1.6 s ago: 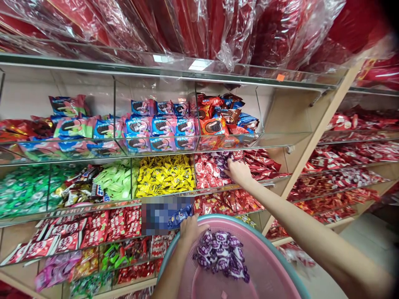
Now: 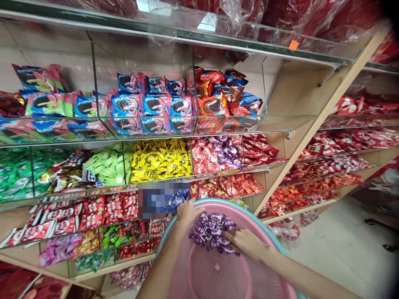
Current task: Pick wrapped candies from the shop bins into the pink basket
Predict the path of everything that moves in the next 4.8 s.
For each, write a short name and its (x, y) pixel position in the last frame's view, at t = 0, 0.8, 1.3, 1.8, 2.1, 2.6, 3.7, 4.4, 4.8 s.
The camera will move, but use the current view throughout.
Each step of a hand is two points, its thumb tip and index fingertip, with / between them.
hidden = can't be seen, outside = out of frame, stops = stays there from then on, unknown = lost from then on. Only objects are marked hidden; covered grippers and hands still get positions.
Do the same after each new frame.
pink basket with teal outer rim: (228, 264) (222, 249) (222, 243) (222, 244) (222, 244) (222, 247) (225, 266) stops
right hand: (233, 241)/(225, 236) (219, 146)/(223, 146) (216, 136)/(219, 136) stops

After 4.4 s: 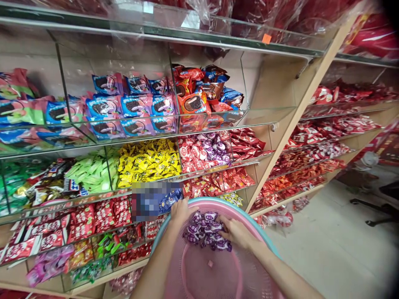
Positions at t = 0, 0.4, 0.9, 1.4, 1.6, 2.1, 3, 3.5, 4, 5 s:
pink basket with teal outer rim: (218, 262) (219, 262) (221, 254) (219, 249) (221, 250) (233, 273) (224, 297) outside (226, 284) (226, 265)
purple and white wrapped candy: hidden hidden hidden hidden hidden hidden (209, 145) (210, 145) (211, 148) (221, 213)
left hand: (197, 207)/(188, 199) (197, 208)/(188, 199) (197, 207)/(187, 200) (197, 207)/(188, 201) (197, 207)/(188, 201) (201, 218)/(191, 209) (195, 244)/(185, 238) (191, 246)/(181, 241) (197, 235)/(186, 228) (197, 211)/(186, 207)
right hand: (221, 231)/(218, 223) (221, 233)/(219, 227) (218, 196)/(217, 193) (208, 148)/(208, 142) (206, 147)/(208, 144) (207, 148)/(210, 146) (209, 148)/(215, 143) (209, 148)/(215, 142) (211, 151)/(216, 147) (224, 216)/(224, 212)

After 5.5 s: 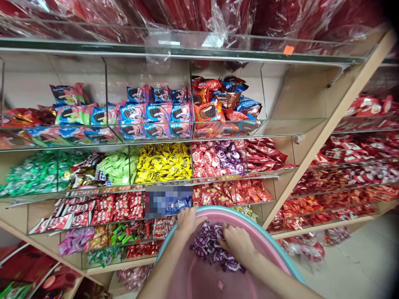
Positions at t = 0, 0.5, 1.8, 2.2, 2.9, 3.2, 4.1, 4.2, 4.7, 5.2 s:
pink basket with teal outer rim: (229, 274) (225, 267) (230, 269) (231, 275) (229, 279) (231, 284) (228, 265) (227, 264) (227, 268) (229, 274)
red and white wrapped candy: hidden hidden (196, 156) (200, 153) (198, 260) (192, 254) stops
right hand: (222, 237)/(225, 230) (217, 219)/(223, 215) (190, 158)/(199, 164) (195, 153)/(206, 161) (202, 266)/(203, 268) (196, 262)/(197, 256) (212, 178)/(216, 179) (212, 172)/(216, 171) stops

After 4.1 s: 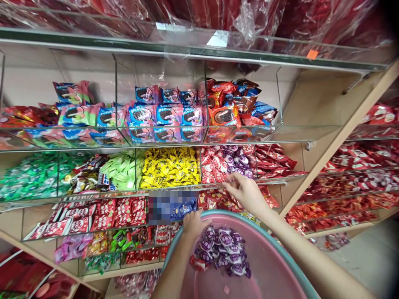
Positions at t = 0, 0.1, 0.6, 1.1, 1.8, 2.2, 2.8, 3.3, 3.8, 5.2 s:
pink basket with teal outer rim: (237, 277) (237, 276) (237, 280) (239, 287) (240, 289) (237, 282) (231, 272) (234, 268) (237, 273) (237, 291)
red and white wrapped candy: hidden hidden (221, 173) (226, 176) (199, 254) (197, 252) (196, 253) (196, 253) (196, 253) hidden
red and white wrapped candy: hidden hidden hidden hidden hidden hidden hidden (212, 165) (210, 164) (194, 278)
right hand: (223, 184)/(227, 185) (223, 178)/(226, 177) (217, 176)/(224, 176) (221, 179)/(228, 179) (199, 261)/(202, 254) (195, 255)/(199, 249) (219, 186)/(220, 179) (211, 171)/(208, 163) (211, 167)/(209, 162) (193, 290)/(195, 272)

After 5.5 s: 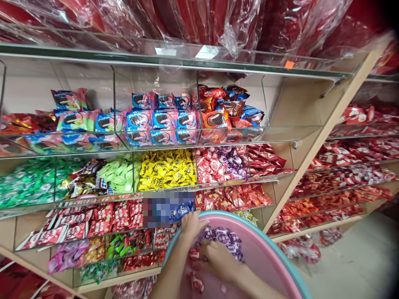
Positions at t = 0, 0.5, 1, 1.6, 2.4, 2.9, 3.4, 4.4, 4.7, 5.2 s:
pink basket with teal outer rim: (234, 277) (232, 265) (230, 257) (233, 264) (239, 287) (239, 290) (236, 278) (235, 267) (236, 277) (239, 289)
red and white wrapped candy: hidden hidden (214, 164) (220, 160) (210, 228) (198, 269) stops
red and white wrapped candy: hidden hidden hidden hidden hidden hidden hidden (212, 155) (219, 173) (206, 252)
right hand: (199, 262)/(203, 262) (234, 172)/(233, 170) (213, 164)/(219, 165) (215, 161)/(220, 167) (214, 229)/(219, 237) (203, 279)/(205, 272) unknown

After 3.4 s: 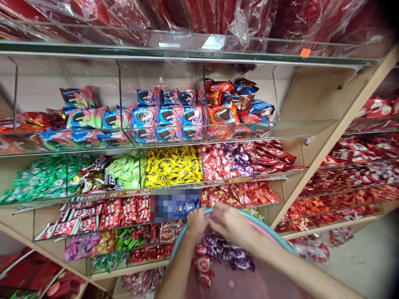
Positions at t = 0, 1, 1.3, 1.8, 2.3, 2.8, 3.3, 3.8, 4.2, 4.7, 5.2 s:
pink basket with teal outer rim: (242, 274) (240, 263) (242, 274) (245, 285) (244, 285) (242, 278) (243, 273) (242, 273) (243, 276) (244, 280) (244, 284)
red and white wrapped candy: hidden (218, 152) (226, 170) (212, 248) (217, 262) (215, 269) stops
red and white wrapped candy: hidden hidden hidden hidden hidden hidden hidden hidden hidden (230, 159) (216, 233)

